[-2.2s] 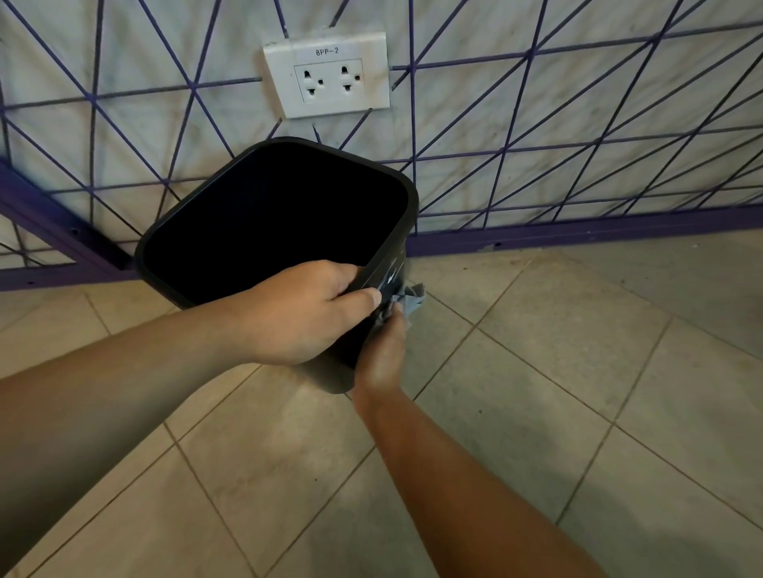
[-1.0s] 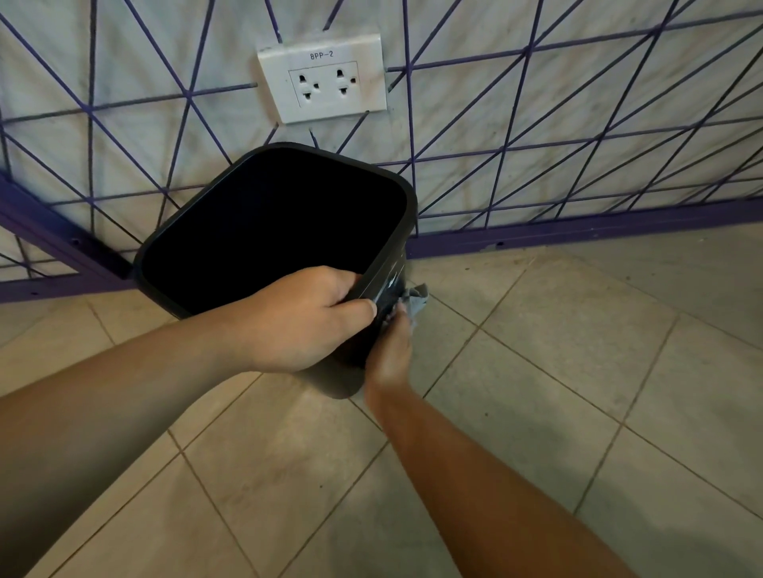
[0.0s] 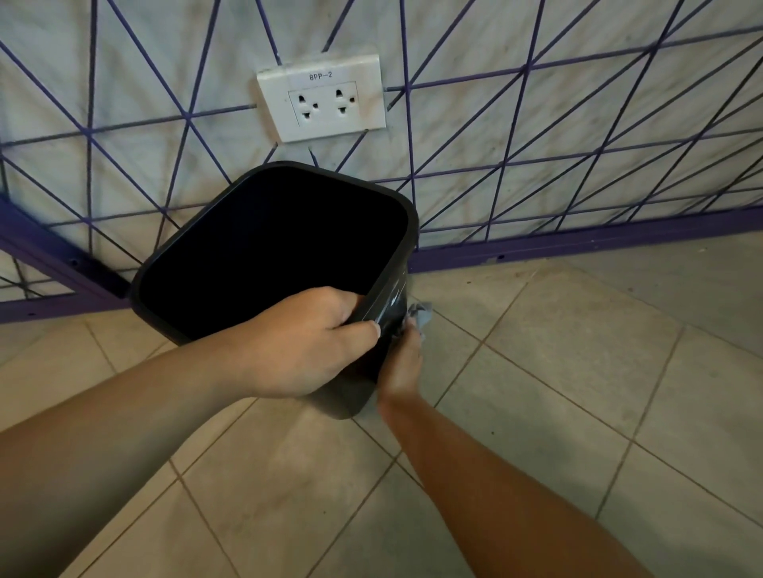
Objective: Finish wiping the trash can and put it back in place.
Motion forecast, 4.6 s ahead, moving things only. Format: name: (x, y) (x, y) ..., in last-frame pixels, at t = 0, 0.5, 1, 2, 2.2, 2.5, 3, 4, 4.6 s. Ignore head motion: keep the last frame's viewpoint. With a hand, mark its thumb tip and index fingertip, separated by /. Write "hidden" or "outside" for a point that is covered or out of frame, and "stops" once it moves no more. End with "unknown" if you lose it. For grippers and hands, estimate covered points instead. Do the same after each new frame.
black plastic trash can: (285, 269) (282, 265) (284, 266) (278, 283) (281, 288) (278, 295) (278, 296) (284, 283) (266, 282)
gray cleaning cloth: (418, 317) (410, 317) (418, 308) (422, 344) (422, 353) (453, 377) (450, 356) (401, 287) (399, 262)
left hand: (385, 318)/(368, 348) (384, 317)/(377, 344) (386, 314)/(372, 347) (410, 302)/(354, 336) (370, 331)/(349, 344) (368, 340)/(346, 357) (369, 339)/(331, 369) (379, 340)/(362, 357) (374, 343)/(341, 363)
right hand: (400, 315)/(373, 311) (385, 311)/(368, 309) (398, 316)/(372, 314) (437, 334)/(436, 330) (438, 346)/(450, 324) (449, 351)/(471, 347) (450, 332)/(464, 323) (414, 266)/(411, 272) (386, 263)/(397, 231)

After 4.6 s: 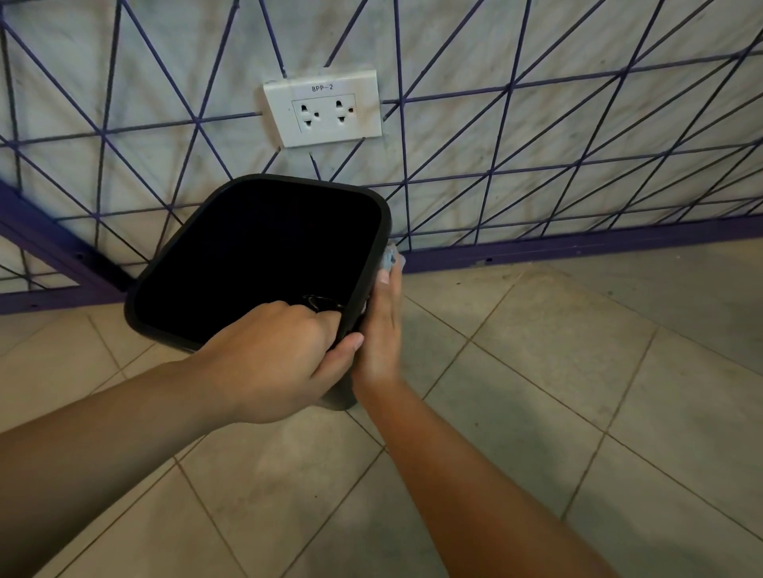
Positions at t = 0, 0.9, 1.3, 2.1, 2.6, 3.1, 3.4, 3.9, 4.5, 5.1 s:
black plastic trash can: (269, 277) (267, 272) (267, 267) stops
left hand: (366, 333)/(336, 352) (358, 315)/(337, 352) (363, 303)/(335, 345) (361, 294)/(335, 341) (363, 296)/(336, 335) (360, 295)/(338, 337) (356, 288)/(340, 336) (355, 287)/(338, 333) (358, 292)/(338, 334) (364, 290)/(337, 334)
right hand: (378, 263)/(389, 235) (371, 255)/(372, 242) (381, 256)/(369, 254) (376, 275)/(372, 260) (373, 263)/(371, 248) (376, 254)/(373, 251) (369, 254)/(366, 243) (381, 249)/(366, 242) (380, 267)/(362, 258) (379, 276)/(363, 272)

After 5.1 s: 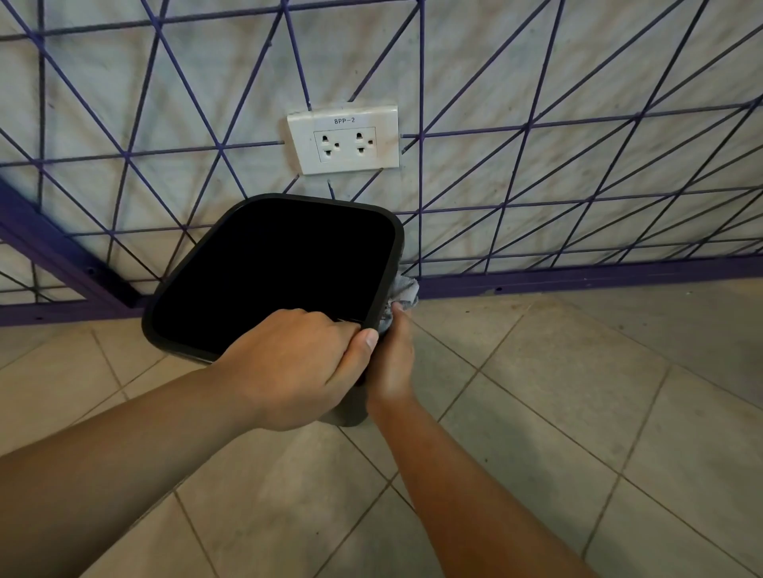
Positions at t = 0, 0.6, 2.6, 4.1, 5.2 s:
black plastic trash can: (284, 293) (284, 292) (282, 292) (319, 294) (319, 294)
gray cleaning cloth: (402, 293) (402, 289) (391, 361) (599, 333) (531, 341)
left hand: (383, 324)/(353, 367) (379, 330)/(349, 368) (383, 339)/(334, 363) (642, 381)/(639, 338) (515, 330)/(503, 327)
right hand: (393, 305)/(375, 298) (392, 299)/(372, 293) (373, 366)/(365, 362) (576, 425)/(606, 230) (549, 339)/(559, 314)

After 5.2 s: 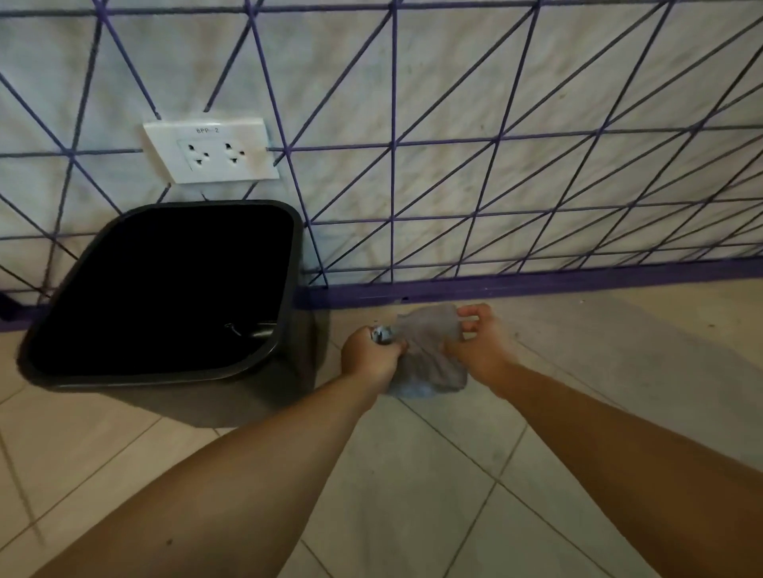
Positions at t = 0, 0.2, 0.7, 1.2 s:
left hand: (407, 341)/(396, 338) (400, 339)/(383, 325) (390, 340)/(375, 327) (394, 293)/(380, 276)
right hand: (445, 348)/(453, 324) (444, 341)/(436, 315) (448, 347)/(455, 322) (420, 296)/(428, 276)

